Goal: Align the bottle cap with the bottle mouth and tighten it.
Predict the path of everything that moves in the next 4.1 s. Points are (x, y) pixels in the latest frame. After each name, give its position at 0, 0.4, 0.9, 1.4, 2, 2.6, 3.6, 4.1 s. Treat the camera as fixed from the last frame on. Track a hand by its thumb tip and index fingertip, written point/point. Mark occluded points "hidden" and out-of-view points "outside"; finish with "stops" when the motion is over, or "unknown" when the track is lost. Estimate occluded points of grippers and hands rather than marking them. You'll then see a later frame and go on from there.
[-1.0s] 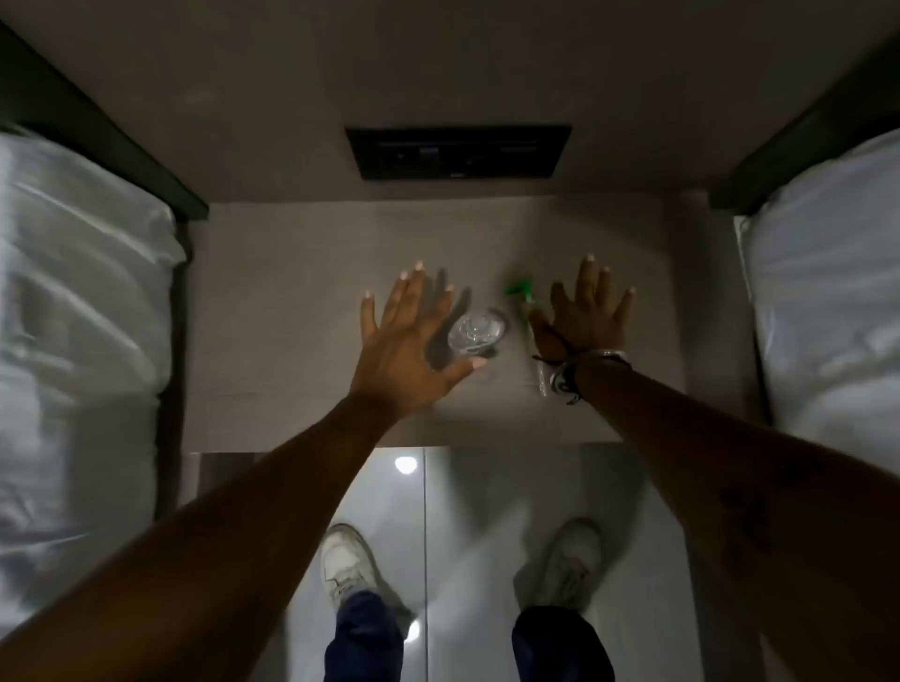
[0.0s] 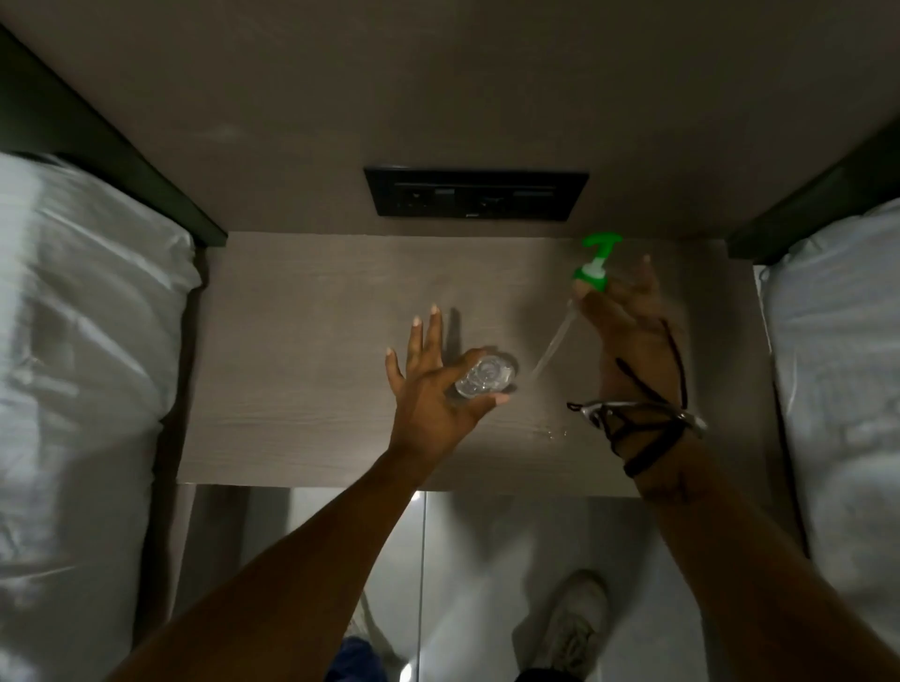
green pump cap with dip tube: (593, 271) (518, 290) (518, 298) (487, 367) (491, 360) (494, 372) (489, 362) (493, 364)
left hand: (508, 391)/(488, 348) (507, 393)/(485, 348) (506, 394)/(486, 343) (503, 392)/(488, 365) (494, 390)/(482, 353) stops
right hand: (570, 284)/(583, 265) (506, 316)/(513, 290) (504, 330)/(525, 290) (479, 390)/(495, 356) (462, 386)/(495, 326) (454, 389)/(492, 346) (456, 386)/(497, 334) (469, 383)/(480, 354)

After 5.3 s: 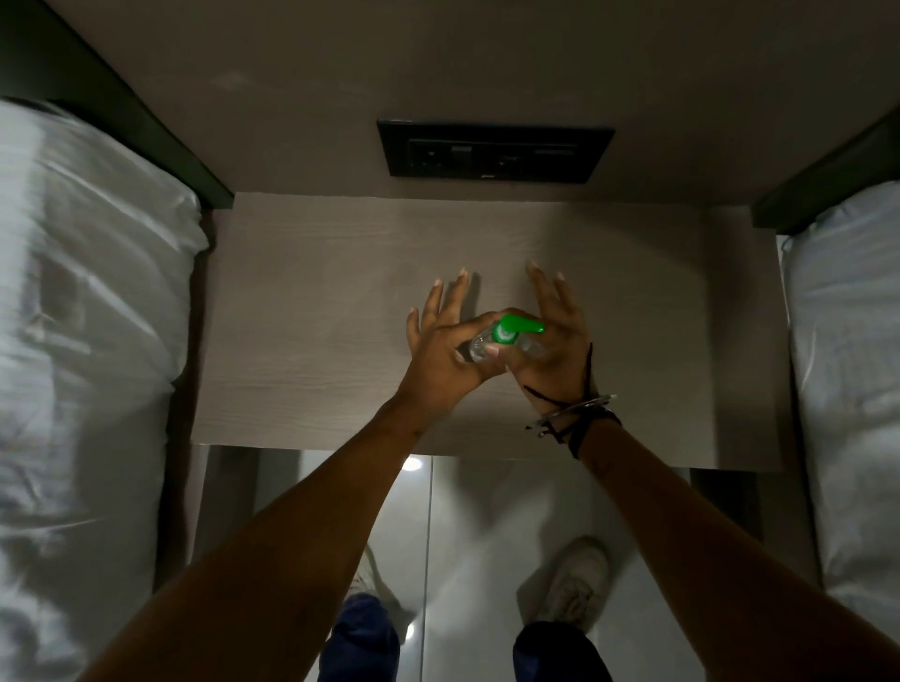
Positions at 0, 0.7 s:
left hand: (515, 356)/(504, 314) (507, 368)/(499, 332)
right hand: (491, 336)/(499, 326) (491, 324)/(520, 344)

